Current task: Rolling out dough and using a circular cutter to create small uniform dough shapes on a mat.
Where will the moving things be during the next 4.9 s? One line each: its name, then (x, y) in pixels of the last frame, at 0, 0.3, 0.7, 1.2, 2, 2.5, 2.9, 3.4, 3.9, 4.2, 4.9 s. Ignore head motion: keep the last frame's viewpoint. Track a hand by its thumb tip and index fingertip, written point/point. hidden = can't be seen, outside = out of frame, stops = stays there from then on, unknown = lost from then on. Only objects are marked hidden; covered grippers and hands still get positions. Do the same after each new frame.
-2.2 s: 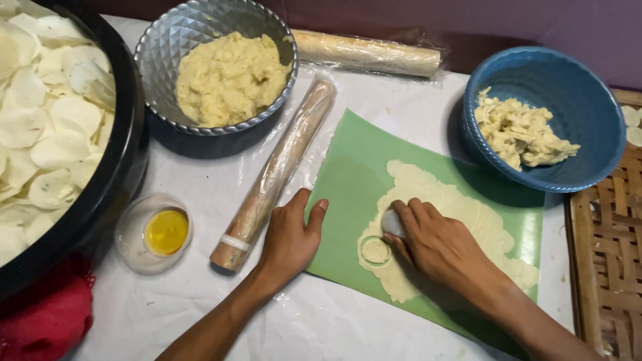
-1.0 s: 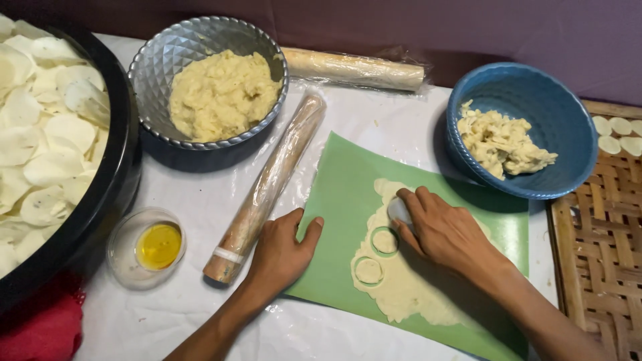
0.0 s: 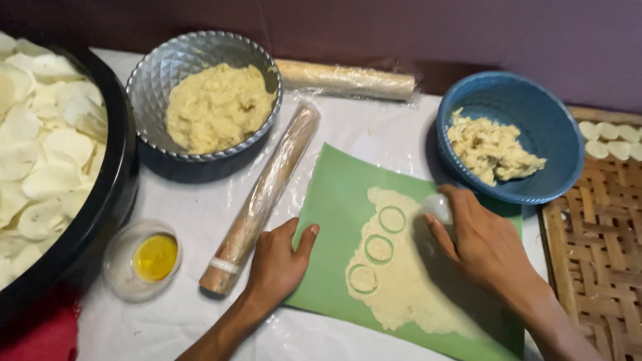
small round translucent white dough cutter: (436, 209) (421, 215) (420, 210) (423, 214) (411, 238) (412, 240) (425, 260) (396, 303) (389, 303) (390, 302) (407, 270)
right hand: (429, 220)/(444, 187) (416, 225)/(426, 198) (412, 218)/(427, 197) (420, 221)/(433, 197) (401, 244)/(422, 230) (400, 246)/(426, 228) (412, 270)/(430, 248) (392, 320)/(398, 284) (385, 315)/(392, 286) (382, 317)/(395, 284) (397, 281)/(414, 253)

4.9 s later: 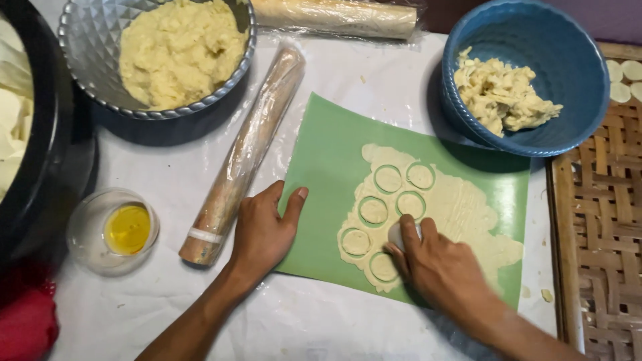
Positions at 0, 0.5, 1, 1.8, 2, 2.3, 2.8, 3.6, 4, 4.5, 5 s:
small round translucent white dough cutter: (400, 235) (401, 237) (428, 250) (417, 274) (416, 270) (413, 269) (447, 260) (437, 268) (436, 271) (458, 245) (423, 236)
left hand: (299, 196)/(288, 217) (301, 197)/(289, 216) (301, 197)/(288, 217) (299, 198)/(292, 215) (300, 197)/(291, 215) (300, 195)/(290, 214) (294, 191)/(286, 208) (284, 190)/(276, 206) stops
right hand: (389, 246)/(408, 216) (389, 251)/(405, 220) (423, 256)/(431, 226) (410, 285)/(423, 258) (406, 278)/(428, 258) (401, 277)/(424, 253) (436, 272)/(453, 240) (428, 277)/(451, 251) (429, 282)/(446, 258) (451, 261)/(462, 224) (414, 246)/(431, 220)

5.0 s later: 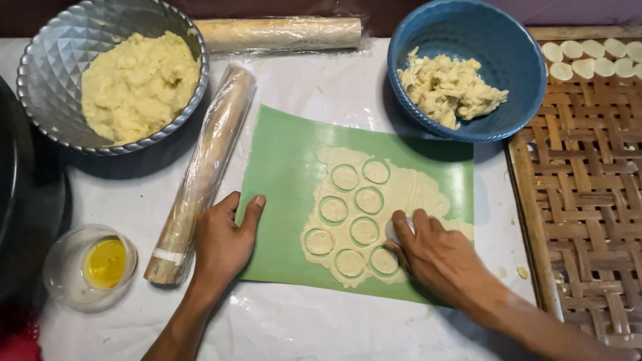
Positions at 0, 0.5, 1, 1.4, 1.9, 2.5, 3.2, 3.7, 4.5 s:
small round translucent white dough cutter: (395, 231) (397, 234) (401, 203) (395, 203) (406, 200) (427, 182) (437, 211) (427, 202) (449, 235)
right hand: (388, 241)/(401, 214) (389, 249)/(400, 220) (401, 214)/(400, 186) (392, 211)/(403, 186) (407, 206)/(413, 182) (421, 194)/(434, 164) (428, 220)/(447, 193) (420, 208)/(446, 190) (440, 247)/(456, 213)

